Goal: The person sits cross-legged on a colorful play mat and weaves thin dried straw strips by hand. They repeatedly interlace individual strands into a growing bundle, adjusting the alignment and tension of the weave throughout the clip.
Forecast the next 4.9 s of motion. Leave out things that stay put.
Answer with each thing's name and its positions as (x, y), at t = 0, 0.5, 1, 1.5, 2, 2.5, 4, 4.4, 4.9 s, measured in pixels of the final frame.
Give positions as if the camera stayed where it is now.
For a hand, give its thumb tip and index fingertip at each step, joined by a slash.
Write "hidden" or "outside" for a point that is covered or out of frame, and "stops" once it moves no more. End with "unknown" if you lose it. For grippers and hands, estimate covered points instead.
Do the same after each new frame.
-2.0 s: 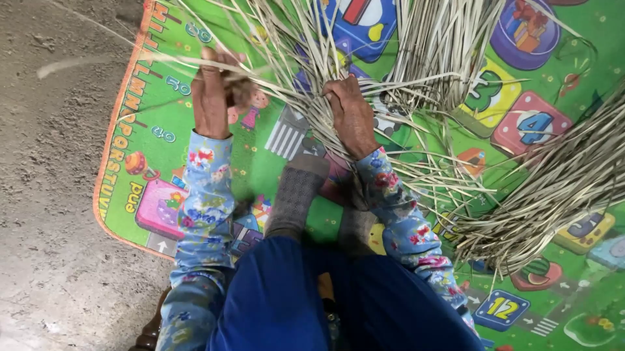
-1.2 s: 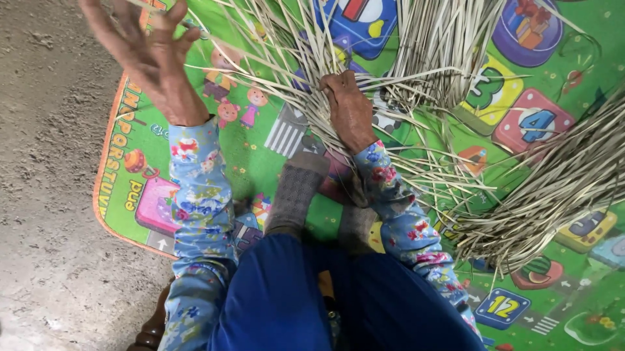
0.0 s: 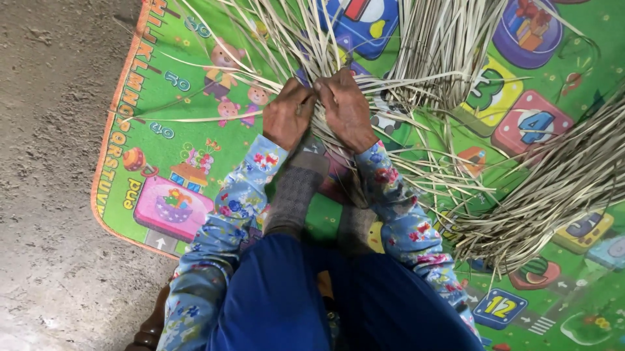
woven straw piece: (322, 105) (325, 106) (328, 104) (328, 102) (328, 107) (327, 112) (330, 115) stops
left hand: (317, 98)/(317, 95) (310, 100)/(312, 95) (315, 102)/(314, 100) (315, 101)/(313, 101) (322, 107)/(316, 108) (317, 107)/(315, 105) (326, 102)/(315, 107) (320, 99)/(311, 104) (328, 98)/(317, 96)
right hand: (319, 85)/(317, 85) (337, 101)/(327, 103) (324, 110)/(328, 115) (322, 110)/(320, 115) (323, 95)/(321, 95) (312, 96)/(316, 89) (320, 89)/(323, 83) (329, 94)/(332, 88) (336, 93)/(339, 83)

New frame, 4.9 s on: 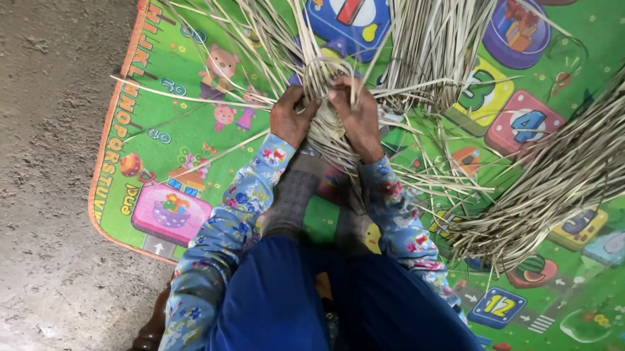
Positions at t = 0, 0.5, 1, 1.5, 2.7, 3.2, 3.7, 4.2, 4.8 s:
woven straw piece: (325, 117) (322, 117) (329, 119) (328, 119) (333, 122) (333, 118) (336, 122) stops
left hand: (321, 100)/(311, 98) (315, 98)/(306, 100) (327, 95)/(314, 99) (325, 96)/(318, 87) (329, 97)/(314, 105) (335, 94)/(313, 83) (340, 106)/(331, 94) (344, 109)/(345, 98) (347, 99)/(336, 101)
right hand: (328, 95)/(331, 85) (321, 111)/(326, 113) (342, 94)/(337, 86) (339, 87)/(334, 81) (402, 132)/(416, 122) (456, 168)/(455, 161) (352, 112)/(352, 96) (348, 128)/(359, 119) (336, 163)/(359, 127)

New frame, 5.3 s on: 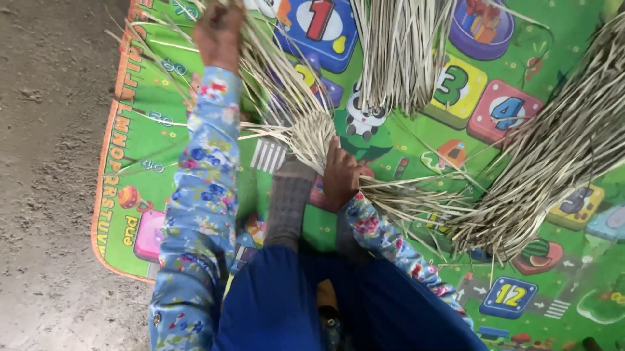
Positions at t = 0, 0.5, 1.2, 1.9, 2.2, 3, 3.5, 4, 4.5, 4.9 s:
woven straw piece: (312, 132) (309, 133) (313, 129) (312, 130) (312, 132) (322, 137) (318, 126) (319, 125) (325, 128) (326, 132)
left hand: (241, 10)/(232, 23) (206, 34)/(198, 16) (299, 119)/(290, 124) (303, 120)/(289, 119) (313, 138)/(285, 138) (306, 125)/(296, 138) (302, 122)/(287, 131) (293, 122)/(282, 127) (303, 124)/(299, 125) (308, 127)/(305, 128)
right hand: (332, 161)/(337, 139) (336, 150)/(335, 134) (336, 152)/(335, 135) (337, 155)/(335, 137) (338, 157)/(335, 137) (366, 113)/(371, 108) (355, 110)/(361, 105) (357, 109)/(364, 105) (382, 96)/(385, 95) (402, 86)/(401, 81)

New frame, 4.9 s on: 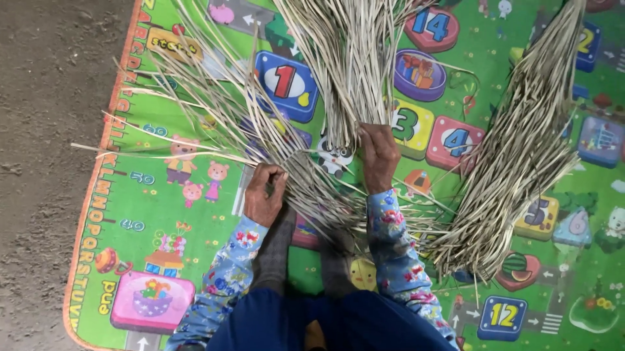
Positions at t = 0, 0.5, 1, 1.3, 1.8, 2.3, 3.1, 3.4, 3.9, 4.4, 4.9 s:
woven straw piece: (301, 172) (302, 169) (303, 171) (298, 172) (288, 169) stops
single straw strip: hidden (351, 82) (362, 101) (300, 110) (328, 124) (272, 101) (232, 158) (245, 157) (270, 133) (281, 112) (287, 155)
left hand: (284, 169)/(282, 170) (287, 171)/(286, 173) (295, 175)/(295, 176) (306, 179)/(310, 166) (290, 173)/(294, 166) (286, 171)/(288, 166) (198, 154)/(203, 149) (216, 170)/(220, 172) (272, 161)/(270, 156) (283, 156)/(275, 150) (273, 161)/(270, 159)
right hand: (362, 126)/(361, 122) (367, 125)/(368, 123) (409, 140)/(405, 140) (347, 163)/(347, 160) (301, 177)/(301, 174) (299, 175)/(296, 174) (298, 171)/(295, 169) (309, 163)/(308, 159) (296, 159)/(295, 156) (299, 151)/(298, 148) (308, 148)/(316, 152)

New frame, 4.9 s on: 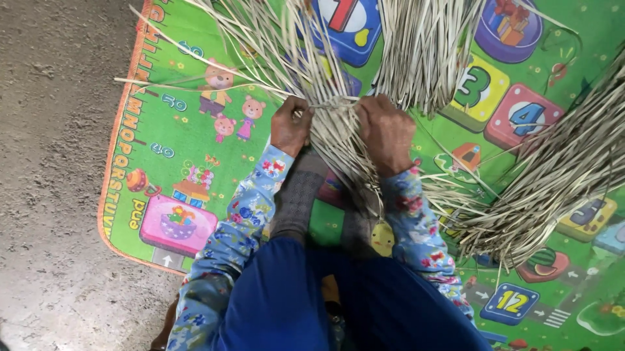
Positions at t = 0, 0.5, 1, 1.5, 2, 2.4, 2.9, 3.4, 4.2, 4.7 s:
single straw strip: (330, 105) (379, 74) (402, 62) (402, 62) (412, 63) (412, 62) (413, 58) (416, 53) (414, 63) (415, 57)
left hand: (313, 109)/(310, 107) (309, 113)/(301, 118) (310, 116)/(310, 115) (310, 118)/(314, 111) (318, 114)/(315, 115) (316, 114)/(317, 112) (320, 118)/(319, 119) stops
right hand: (357, 102)/(364, 107) (449, 43)/(457, 49) (316, 114)/(308, 102) (316, 126)/(312, 116) (348, 108)/(334, 112) (325, 128)/(334, 124) (321, 113)/(323, 115) (323, 106)/(323, 101) (343, 122)/(340, 125) (331, 124)/(333, 122)

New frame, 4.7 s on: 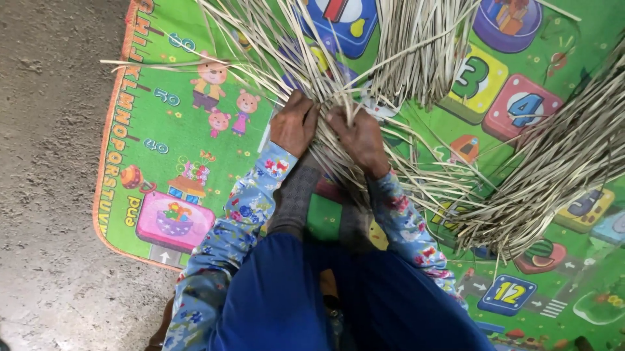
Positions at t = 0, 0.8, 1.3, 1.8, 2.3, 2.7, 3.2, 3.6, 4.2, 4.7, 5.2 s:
single straw strip: (413, 46) (413, 46) (413, 39) (409, 38) (415, 65) (412, 68) (402, 43) (403, 43) (403, 40) (398, 29) (402, 45)
left hand: (321, 106)/(315, 112) (321, 105)/(311, 111) (324, 108)/(314, 110) (325, 109)/(316, 114) (316, 109)/(312, 113) (325, 105)/(313, 113) (321, 105)/(315, 105) (320, 106)/(317, 110) (320, 105)/(316, 96) (321, 108)/(317, 98) (321, 103)/(312, 111)
right hand: (327, 117)/(329, 114) (324, 112)/(335, 110) (315, 99)/(322, 101) (321, 94)/(331, 91) (340, 113)/(340, 119) (340, 112)/(340, 115) (322, 117)/(337, 112) (322, 110)/(332, 124) (325, 90)/(329, 81) (319, 90)/(325, 76) (342, 104)/(337, 106)

